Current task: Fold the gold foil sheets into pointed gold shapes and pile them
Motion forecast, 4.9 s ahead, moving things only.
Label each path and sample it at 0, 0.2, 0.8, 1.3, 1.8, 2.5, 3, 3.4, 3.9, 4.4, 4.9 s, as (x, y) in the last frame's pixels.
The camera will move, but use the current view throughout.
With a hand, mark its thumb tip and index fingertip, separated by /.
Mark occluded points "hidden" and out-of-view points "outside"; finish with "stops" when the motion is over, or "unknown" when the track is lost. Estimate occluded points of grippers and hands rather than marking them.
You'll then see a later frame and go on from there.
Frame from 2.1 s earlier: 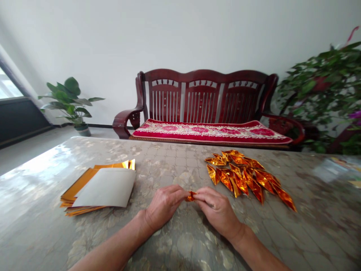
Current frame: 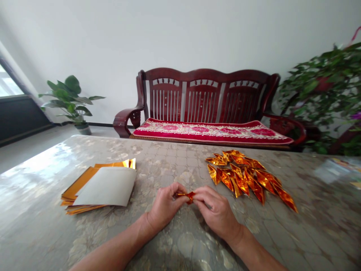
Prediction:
left hand: (186, 197)/(186, 197) (187, 199)/(190, 199) (187, 199)/(192, 201) (186, 200)/(192, 204) (183, 197)/(186, 194) (182, 197)/(185, 203) (180, 196)/(181, 204) (183, 196)/(187, 199) (185, 196)/(191, 197) stops

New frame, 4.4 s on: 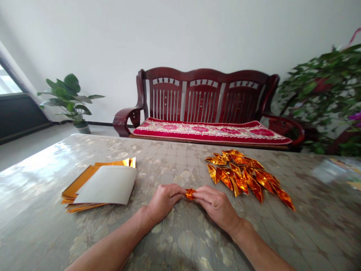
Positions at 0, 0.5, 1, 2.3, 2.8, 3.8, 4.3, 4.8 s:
left hand: (184, 195)/(190, 194) (185, 195)/(191, 195) (188, 197)/(191, 198) (182, 193)/(188, 195) (179, 191)/(184, 193) (177, 189)/(180, 190) (179, 190)/(181, 191) (179, 188)/(184, 186)
right hand: (196, 198)/(189, 196) (196, 198)/(190, 197) (195, 198)/(189, 198) (196, 196)/(188, 192) (197, 195)/(192, 181) (199, 194)/(192, 186) (199, 193)/(191, 188) (200, 191)/(192, 184)

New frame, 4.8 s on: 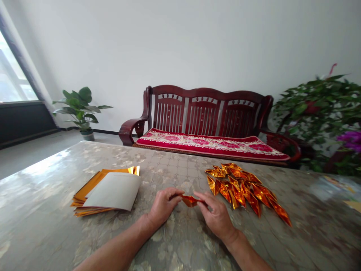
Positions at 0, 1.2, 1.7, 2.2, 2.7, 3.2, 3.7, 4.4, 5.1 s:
folded gold foil piece: (190, 200) (191, 206) (191, 208) (190, 206) (191, 206) (191, 204) (189, 202) (189, 201) (187, 199)
left hand: (180, 197)/(185, 196) (180, 208)/(185, 213) (184, 206)/(194, 210) (183, 205)/(193, 207) (183, 204)/(188, 209) (180, 203)/(184, 204) (180, 202)/(184, 194) (181, 203)/(185, 192) (179, 205)/(183, 186)
right hand: (200, 201)/(193, 194) (204, 209)/(195, 211) (205, 212)/(192, 211) (201, 209)/(191, 214) (204, 208)/(197, 211) (202, 207)/(193, 203) (202, 203)/(194, 191) (199, 206)/(192, 193) (197, 203)/(189, 192)

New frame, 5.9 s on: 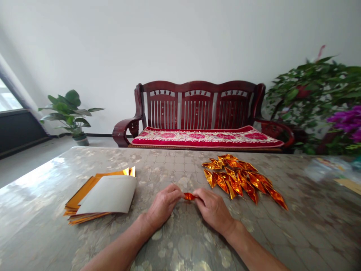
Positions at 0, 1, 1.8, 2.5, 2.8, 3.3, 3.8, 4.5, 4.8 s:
folded gold foil piece: (189, 196) (188, 200) (189, 203) (187, 204) (187, 204) (189, 203) (189, 204) (187, 202) (187, 202)
left hand: (181, 195)/(188, 199) (186, 201)/(191, 202) (189, 203)/(191, 207) (186, 200)/(188, 207) (187, 201)/(189, 207) (187, 202)/(189, 207) (188, 204)/(188, 211) (184, 200)/(186, 203) (183, 200)/(185, 203)
right hand: (197, 197)/(193, 198) (193, 201)/(187, 202) (194, 201)/(190, 205) (192, 202)/(192, 209) (193, 201)/(192, 208) (194, 201)/(193, 208) (196, 203)/(194, 211) (193, 201)/(186, 202) (194, 202)/(186, 204)

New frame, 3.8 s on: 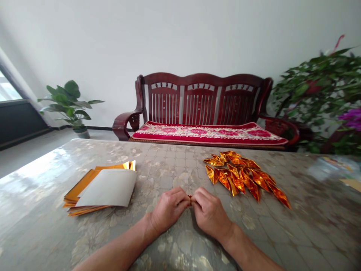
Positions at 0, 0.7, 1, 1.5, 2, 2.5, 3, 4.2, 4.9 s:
folded gold foil piece: (190, 200) (188, 198) (187, 198) (186, 197) (188, 198) (188, 198) (187, 200) (187, 194) (186, 192)
left hand: (189, 199)/(189, 207) (184, 196)/(186, 199) (184, 196)/(186, 199) (185, 195)/(184, 197) (183, 196)/(183, 197) (183, 199)/(182, 197) (184, 199)/(182, 197) (181, 195)/(183, 197) (179, 192)/(183, 193)
right hand: (197, 199)/(194, 207) (195, 197)/(187, 198) (195, 198)/(187, 200) (193, 196)/(186, 197) (195, 196)/(189, 184) (195, 198)/(190, 188) (194, 198)/(189, 190) (192, 194)/(187, 185) (196, 195)/(189, 194)

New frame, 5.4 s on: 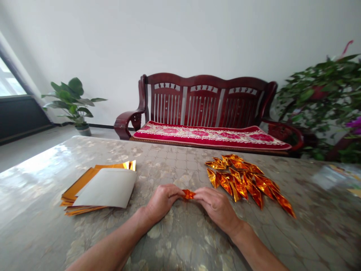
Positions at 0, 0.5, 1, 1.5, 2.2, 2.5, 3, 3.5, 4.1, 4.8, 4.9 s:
left hand: (182, 195)/(188, 198) (177, 192)/(183, 196) (181, 190)/(185, 193) (178, 188)/(180, 186) (179, 192)/(180, 195) (178, 192)/(181, 196) (183, 192)/(187, 195) (185, 193)/(189, 198) (183, 194)/(190, 192) (176, 192)/(186, 190) (174, 193)/(185, 189)
right hand: (197, 197)/(192, 199) (199, 196)/(195, 198) (200, 194)/(195, 195) (200, 193)/(196, 188) (202, 199)/(193, 194) (198, 198)/(192, 192) (197, 198)/(189, 197) (194, 195)/(191, 199) (196, 195)/(187, 195) (205, 197)/(194, 192) (203, 194)/(194, 194)

